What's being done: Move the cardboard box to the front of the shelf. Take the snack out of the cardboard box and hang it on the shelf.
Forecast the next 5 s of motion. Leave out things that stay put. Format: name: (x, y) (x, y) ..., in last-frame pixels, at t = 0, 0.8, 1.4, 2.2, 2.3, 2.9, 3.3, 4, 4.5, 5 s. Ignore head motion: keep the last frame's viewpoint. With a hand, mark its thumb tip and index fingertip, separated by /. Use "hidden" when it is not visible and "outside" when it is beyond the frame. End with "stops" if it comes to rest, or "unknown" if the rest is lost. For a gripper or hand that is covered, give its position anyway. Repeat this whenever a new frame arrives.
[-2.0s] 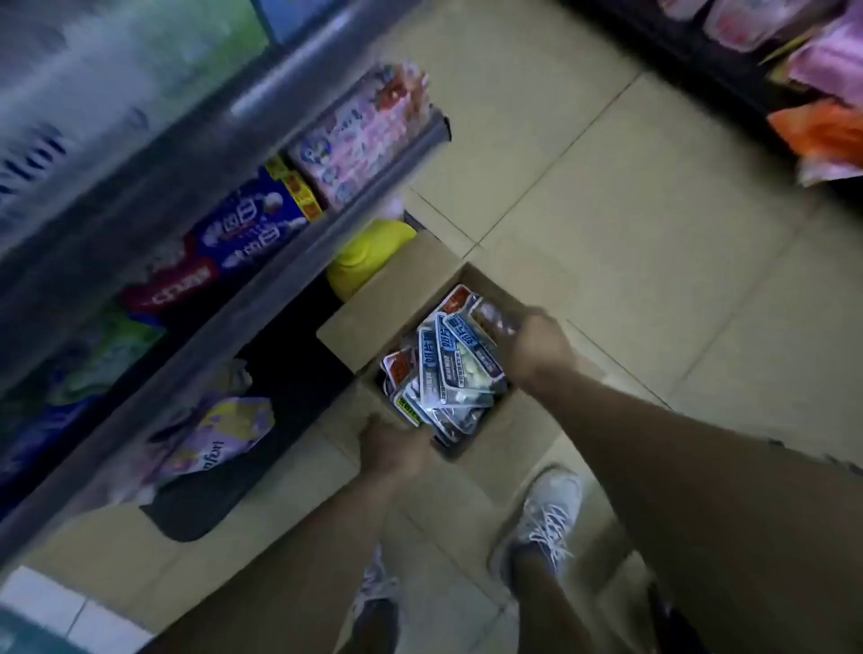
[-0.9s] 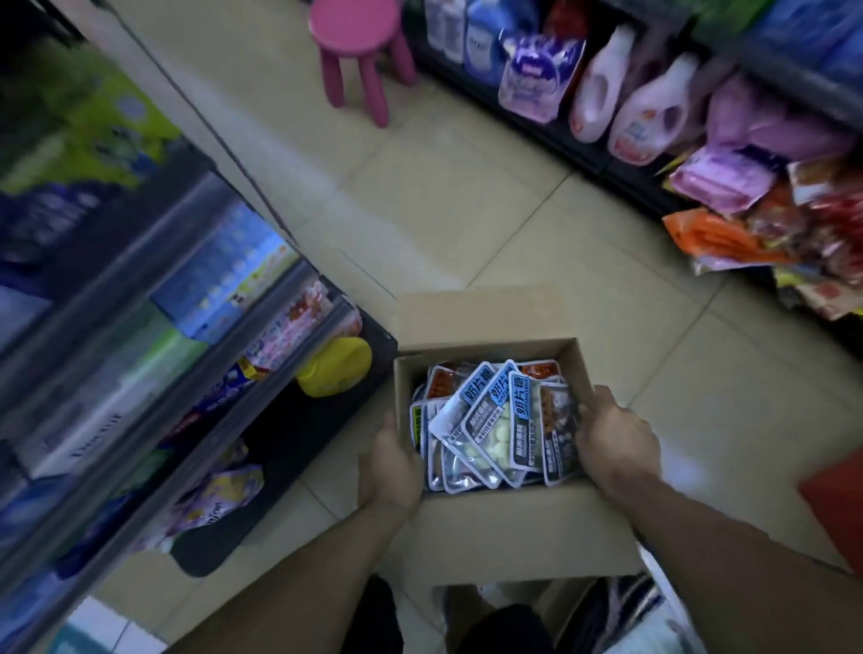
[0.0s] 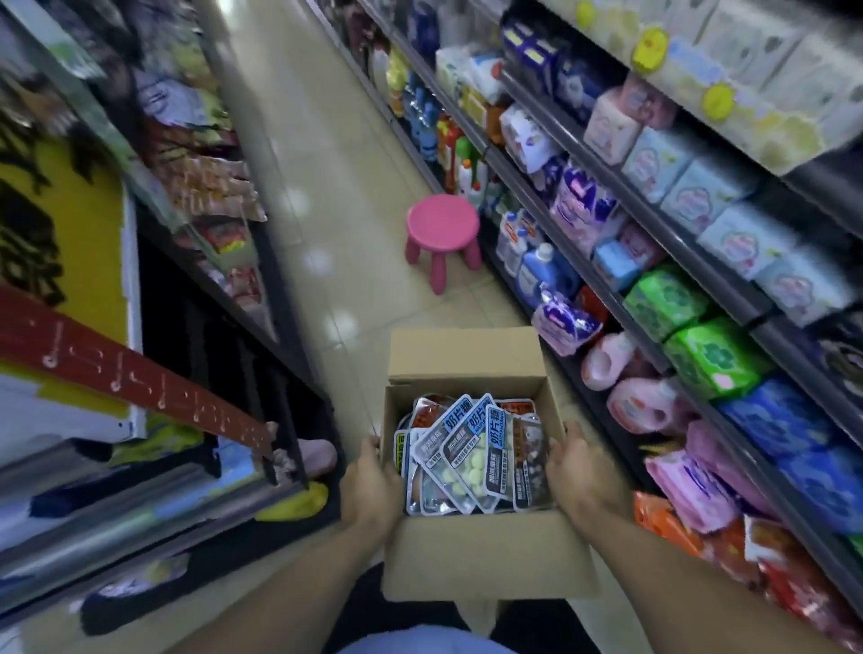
open cardboard box: (472, 452) (396, 289) (352, 236) (342, 286) (344, 292) (329, 316) (325, 309) (331, 316) stops
brown-label pack of stone-shaped candy: (529, 461) (422, 241) (355, 172) (326, 243) (327, 251) (317, 279) (316, 276) (325, 283) (317, 282) (321, 288)
left hand: (387, 466)/(386, 449) (343, 310)/(334, 306) (328, 236)/(319, 241) (335, 291)/(328, 294) (340, 299)/(333, 302) (335, 324)/(327, 328) (327, 313)/(310, 323) (329, 295)/(322, 304) (311, 300)/(313, 302) (323, 294)/(311, 296)
right hand: (556, 436)/(565, 436) (433, 222)/(434, 224) (350, 161)/(348, 164) (323, 236)/(318, 237) (324, 244)/(319, 245) (312, 271)/(307, 273) (311, 264)/(292, 270) (318, 286)/(304, 298) (304, 286)/(301, 288) (301, 283)/(306, 296)

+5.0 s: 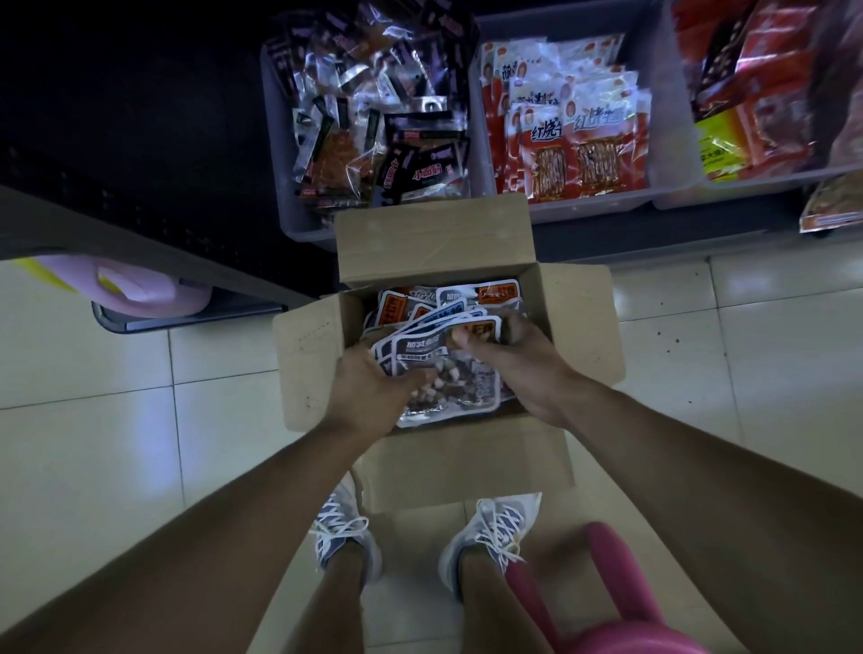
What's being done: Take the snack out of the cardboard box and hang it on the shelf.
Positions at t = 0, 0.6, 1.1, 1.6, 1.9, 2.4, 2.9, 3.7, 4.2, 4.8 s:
orange-label pack of colorful candy cubes: hidden (482, 331) (479, 339) (494, 366) (678, 353) hidden hidden hidden hidden hidden
brown-label pack of stone-shaped candy: (449, 371) (368, 358) (381, 361) (361, 331) (369, 282) hidden hidden hidden hidden hidden
left hand: (429, 373)/(423, 340) (350, 359)/(329, 336) (357, 359)/(349, 332) (380, 350)/(371, 297) (437, 337)/(427, 267) unknown
right hand: (451, 323)/(463, 317) (487, 360)/(466, 287) (493, 363)/(484, 355) (519, 327)/(508, 305) (759, 220)/(703, 241) unknown

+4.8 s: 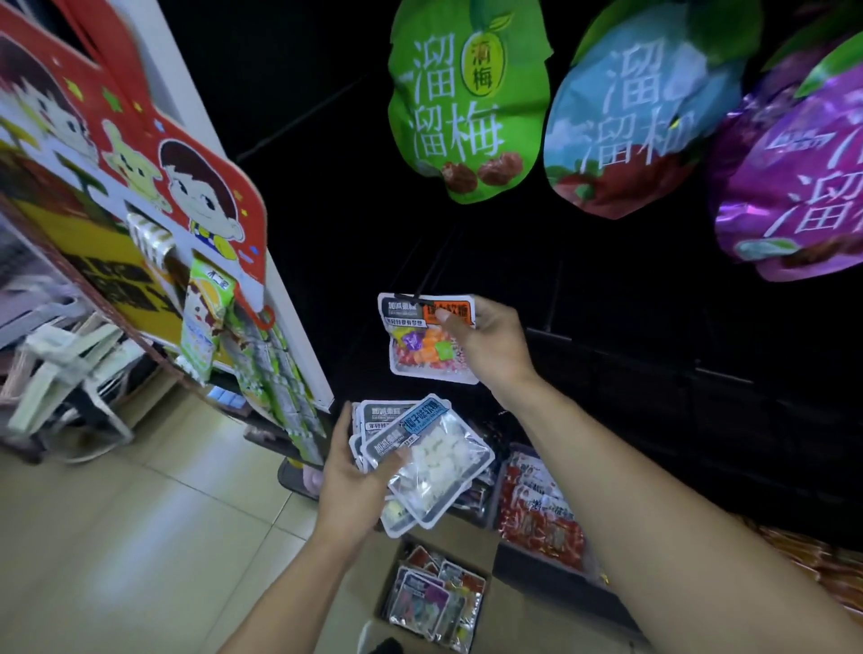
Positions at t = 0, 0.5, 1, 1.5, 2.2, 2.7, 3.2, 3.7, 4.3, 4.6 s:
orange-label pack of colorful candy cubes: (429, 337) (442, 304) (464, 260) stops
blue-label pack of white coconut candy: (431, 458) (437, 440) (433, 431) (463, 420) (542, 380) (546, 348) (554, 281) stops
brown-label pack of stone-shaped candy: (384, 432) (394, 404) (396, 387) (424, 379) (461, 427) (474, 430) (474, 416) (510, 419) (625, 437) (681, 396)
blue-label pack of milk tablets: (398, 510) (400, 486) (392, 466) (417, 458) (471, 476) (483, 481) (480, 469) (497, 466) (528, 473) (575, 468)
blue-label pack of milk tablets: hidden hidden hidden hidden hidden hidden hidden hidden (515, 436) (558, 433)
left hand: (405, 452)/(354, 401) (415, 428)/(369, 373) (411, 415)/(373, 353) (439, 406)/(405, 347) (464, 436)/(419, 388) (478, 440)/(427, 386) (479, 424)/(431, 367) (507, 425)/(463, 364) (514, 439)/(490, 386) (558, 436)/(525, 387)
right hand: (440, 313)/(435, 312) (459, 285)/(455, 286) (482, 251)/(482, 251) (487, 396)/(506, 387) (567, 384)/(565, 363) (574, 336)/(572, 330) (573, 279)/(570, 283) (521, 421)/(542, 415) (648, 443)/(651, 422) (718, 387)/(713, 385)

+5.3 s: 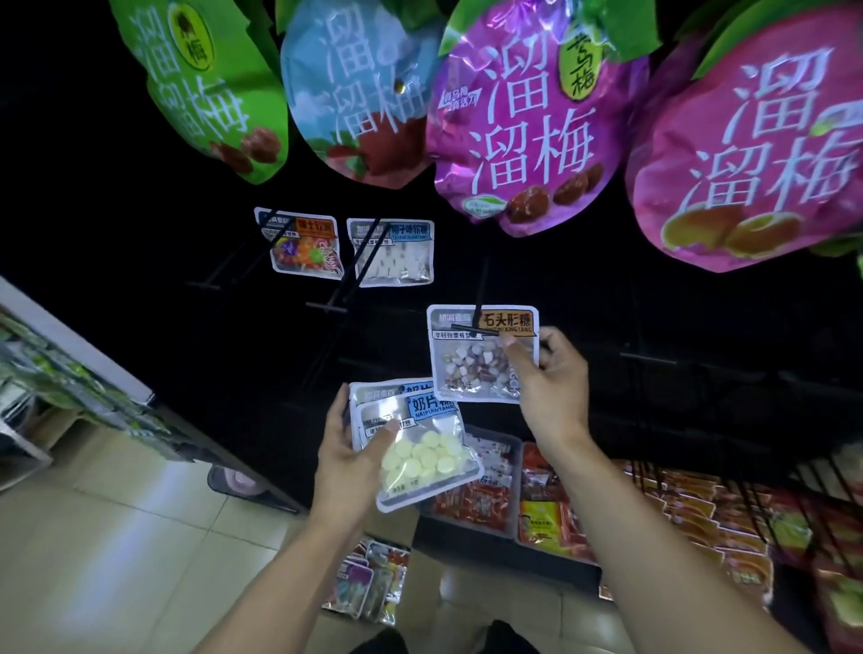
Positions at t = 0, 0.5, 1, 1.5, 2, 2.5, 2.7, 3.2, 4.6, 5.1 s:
brown-label pack of stone-shaped candy: (483, 353) (490, 276) (490, 267) stops
blue-label pack of milk tablets: (419, 448) (409, 427) (417, 437) (532, 469) (652, 419) (637, 381) (631, 380) (618, 314) (618, 279) (618, 279)
blue-label pack of milk tablets: (401, 418) (396, 397) (403, 401) (456, 447) (547, 453) (538, 457) (529, 456) (521, 445) (619, 391) (625, 393)
blue-label pack of milk tablets: hidden hidden (390, 386) (444, 413) (520, 423) (512, 429) (504, 424) (495, 413) (548, 439) (557, 444)
left hand: (395, 424)/(351, 385) (387, 402)/(349, 358) (409, 413)/(375, 368) (449, 438)/(434, 401) (523, 436)/(508, 417) (513, 446)/(507, 436) (508, 445)/(499, 434) (498, 430)/(478, 414) (538, 433)/(538, 417) (553, 443)/(545, 421)
right hand: (508, 337)/(511, 341) (510, 267)/(511, 277) (418, 426)/(435, 407) (535, 459)/(540, 444) (670, 389)/(652, 385) (650, 350)/(639, 360) (652, 349)/(639, 368) (638, 293)/(629, 313) (667, 373)/(664, 370) (673, 372)/(674, 370)

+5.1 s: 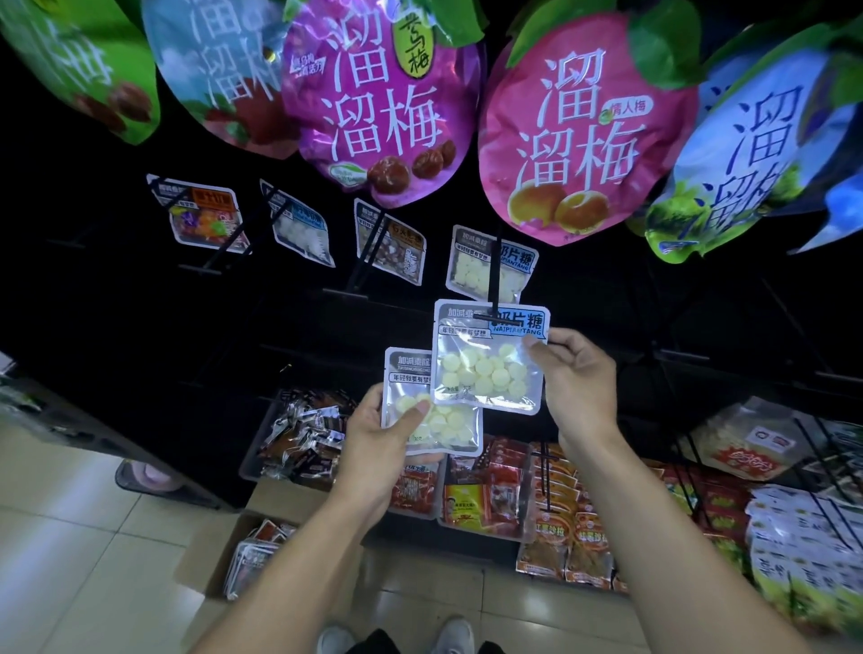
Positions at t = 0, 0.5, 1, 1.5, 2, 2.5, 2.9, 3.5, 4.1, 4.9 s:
blue-label pack of milk tablets: (489, 356) (494, 298) (490, 269) stops
blue-label pack of milk tablets: (430, 405) (405, 416) (434, 388) (492, 353) (482, 357) (484, 359) (484, 357) (480, 355) (483, 337) (482, 280)
left hand: (426, 404)/(421, 384) (399, 419)/(393, 404) (421, 390)/(418, 369) (447, 361)/(450, 354) (439, 361)/(435, 356) (439, 360)/(437, 356) (439, 360)/(439, 354) (436, 359)/(436, 355) (440, 342)/(438, 337) (477, 302)/(445, 267)
right hand: (528, 337)/(531, 335) (526, 283)/(531, 286) (507, 321)/(499, 328) (533, 331)/(537, 332) (523, 334)/(526, 334) (525, 335)/(530, 335) (525, 333)/(528, 334) (524, 329)/(523, 323) (526, 307)/(523, 319) (512, 272)/(521, 266)

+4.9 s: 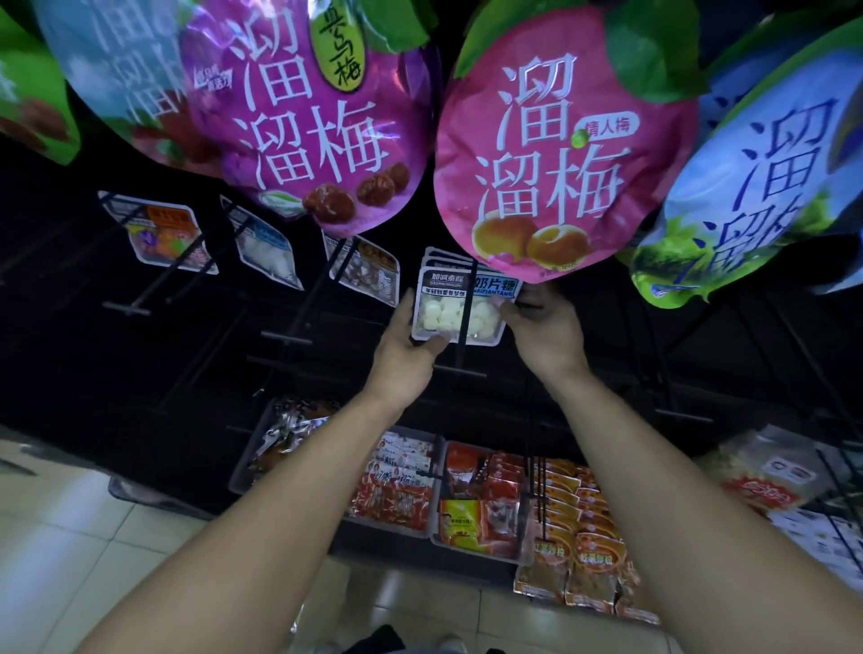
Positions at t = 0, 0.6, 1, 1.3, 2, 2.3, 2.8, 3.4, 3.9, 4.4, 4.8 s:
pink-label packs of gummy worms: hidden (231, 593) (231, 593) (231, 593) (238, 608) (240, 607) (204, 619) (175, 619) (162, 561) (93, 547) (214, 551)
yellow-label packs of jelly beans: hidden hidden hidden hidden (226, 576) (226, 576) (246, 571) (246, 573) (214, 569) (189, 544) (307, 556)
left hand: (453, 333)/(422, 290) (306, 568)/(296, 535) outside (196, 642)/(202, 613) (218, 638)/(205, 594) (240, 621)/(226, 595) (199, 641)/(195, 628) (182, 634)/(175, 629) (165, 578)/(171, 573) (73, 538)/(127, 514) (224, 605)/(227, 488)
right hand: (493, 298)/(506, 290) (371, 495)/(365, 488) (269, 632)/(267, 628) (241, 610)/(247, 595) (254, 607)/(258, 603) (253, 598)/(261, 592) (252, 584)/(260, 558) (256, 568)/(257, 569) (202, 581)/(240, 551) (174, 550)/(266, 513) (332, 567)/(348, 549)

